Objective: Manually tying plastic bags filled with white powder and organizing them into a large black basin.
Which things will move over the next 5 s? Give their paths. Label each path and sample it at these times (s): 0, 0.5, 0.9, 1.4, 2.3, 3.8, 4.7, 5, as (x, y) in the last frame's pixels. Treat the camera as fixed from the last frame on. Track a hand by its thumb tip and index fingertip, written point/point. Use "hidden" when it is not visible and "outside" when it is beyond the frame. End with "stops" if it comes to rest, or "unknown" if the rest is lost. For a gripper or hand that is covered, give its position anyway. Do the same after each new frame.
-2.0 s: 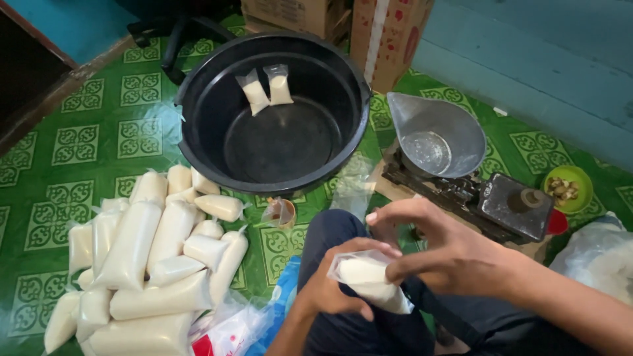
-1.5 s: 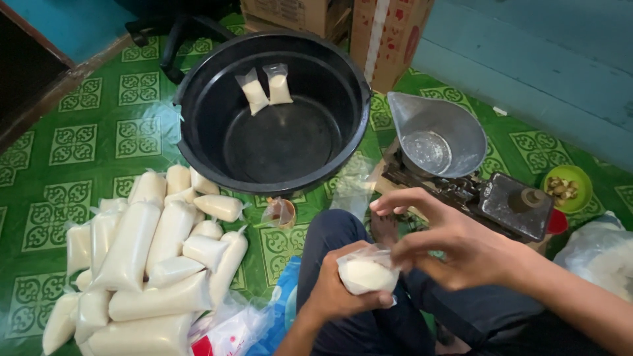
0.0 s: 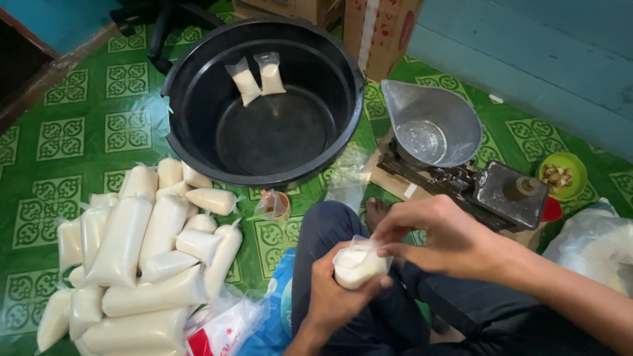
small plastic bag of white powder: (360, 264) (361, 266) (367, 279) (370, 277) (389, 329) (379, 305) (355, 218) (360, 221)
left hand: (389, 278)/(370, 247) (377, 265)/(372, 252) (395, 271)/(383, 266) (394, 274)/(374, 279) (412, 335)/(396, 305) (377, 297)/(366, 270) (361, 213)/(360, 188) (359, 239)/(346, 218)
right hand: (380, 256)/(376, 244) (379, 246)/(370, 231) (359, 256)/(388, 245) (355, 250)/(392, 248) (381, 312)/(421, 294) (385, 279)/(384, 286) (365, 214)/(367, 214) (365, 218)/(365, 217)

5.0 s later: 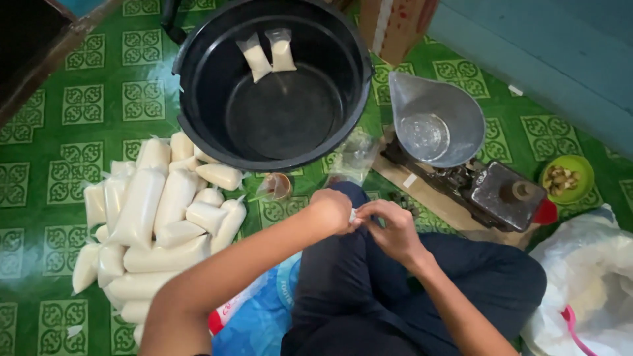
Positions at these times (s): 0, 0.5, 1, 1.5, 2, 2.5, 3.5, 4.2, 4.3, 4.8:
small plastic bag of white powder: (353, 217) (354, 218) (361, 220) (351, 210) (354, 228) (357, 233) (352, 227) (354, 235) (355, 241) (356, 251)
left hand: (352, 231)/(343, 209) (345, 227)/(334, 224) (345, 225)/(337, 223) (339, 222)/(341, 224) (340, 219)/(339, 227) (345, 226)/(340, 227) (338, 230)/(338, 232) (340, 237)/(335, 242) (342, 236)/(337, 241) (351, 239)/(348, 262)
right hand: (355, 218)/(355, 218) (359, 221)/(363, 220) (359, 233)/(362, 212) (362, 224)/(362, 221) (365, 228)/(369, 223) (365, 232)/(370, 229) (364, 238)/(370, 236) (368, 235)/(379, 240) (365, 234)/(380, 243) (362, 242)/(372, 258)

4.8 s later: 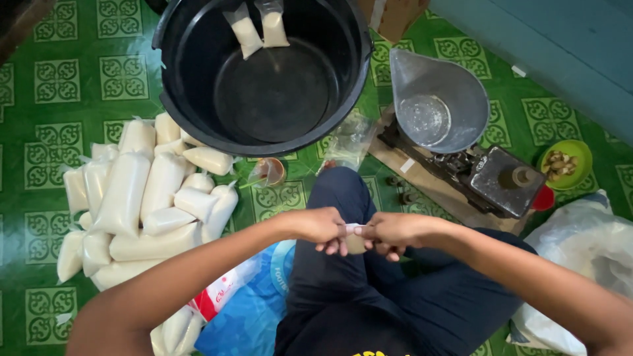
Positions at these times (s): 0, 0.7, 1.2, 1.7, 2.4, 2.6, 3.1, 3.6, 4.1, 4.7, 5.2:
small plastic bag of white powder: (354, 240) (353, 230) (351, 237) (352, 235) (391, 210) (434, 208) (628, 273) (549, 338) (447, 264) (419, 242) (387, 217)
left hand: (349, 229)/(345, 252) (352, 227)/(351, 244) (349, 235)/(353, 253) (353, 238)/(353, 258) (389, 214)/(375, 225) (415, 211)/(404, 211) (599, 284)/(558, 273) (517, 341)/(489, 326) (427, 243)/(397, 239) (410, 232)/(378, 237) (378, 217)/(361, 218)
right hand: (360, 231)/(370, 247) (358, 228)/(361, 244) (359, 235)/(358, 250) (363, 241)/(360, 257) (392, 230)/(397, 236) (419, 227)/(428, 244) (495, 277)/(482, 284) (520, 294)/(528, 289) (472, 246)/(479, 241) (437, 234)/(467, 240) (390, 229)/(390, 242)

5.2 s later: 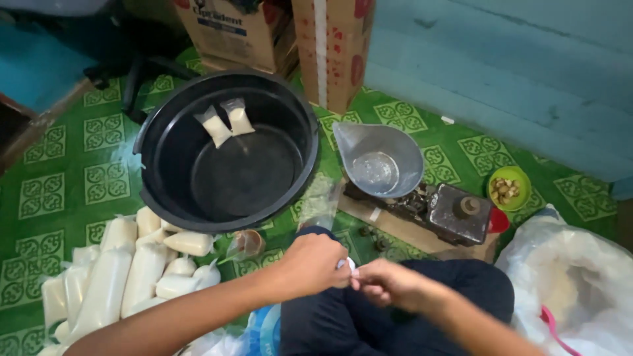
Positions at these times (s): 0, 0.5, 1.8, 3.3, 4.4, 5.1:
small plastic bag of white powder: (349, 266) (469, 303) (316, 260) stops
left hand: (340, 267)/(326, 271) (417, 297)/(399, 312) (304, 252)/(308, 265) (310, 262)/(311, 261) (310, 253)/(308, 247) (317, 260)/(314, 248)

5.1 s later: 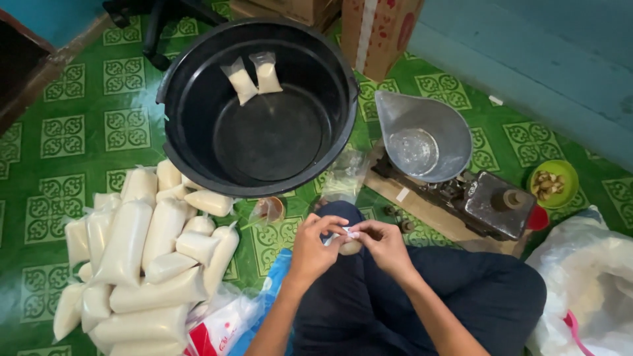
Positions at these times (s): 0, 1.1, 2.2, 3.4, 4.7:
left hand: (349, 238)/(348, 226) (347, 238)/(344, 216) (349, 243)/(345, 234) (334, 235)/(331, 238) (340, 228)/(338, 240)
right hand: (351, 233)/(349, 229) (357, 224)/(349, 232) (350, 243)/(354, 241) (361, 237)/(362, 244) (351, 240)/(354, 241)

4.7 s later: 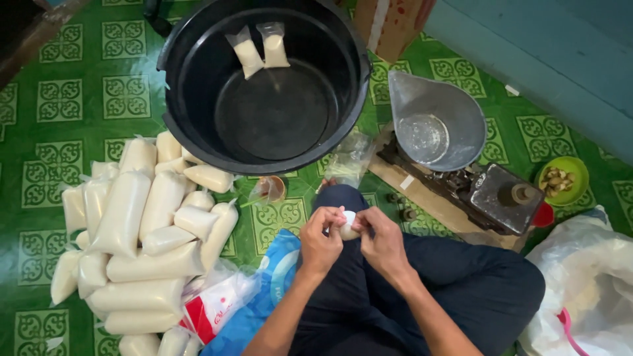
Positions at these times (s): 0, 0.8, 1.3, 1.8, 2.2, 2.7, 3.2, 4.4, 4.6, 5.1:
left hand: (343, 212)/(341, 224) (341, 215)/(336, 200) (343, 215)/(340, 209) (341, 216)/(340, 223) (336, 216)/(337, 229) (342, 215)/(341, 223) (345, 222)/(344, 220) (342, 218)/(344, 220) (342, 220)/(343, 211) (339, 218)/(343, 207)
right hand: (353, 225)/(356, 226) (352, 226)/(351, 213) (348, 222)/(348, 214) (346, 220)/(346, 222) (361, 215)/(361, 226) (352, 215)/(356, 221) (350, 217)/(349, 217) (345, 221)/(342, 215) (343, 222)/(343, 215) (348, 219)/(345, 223)

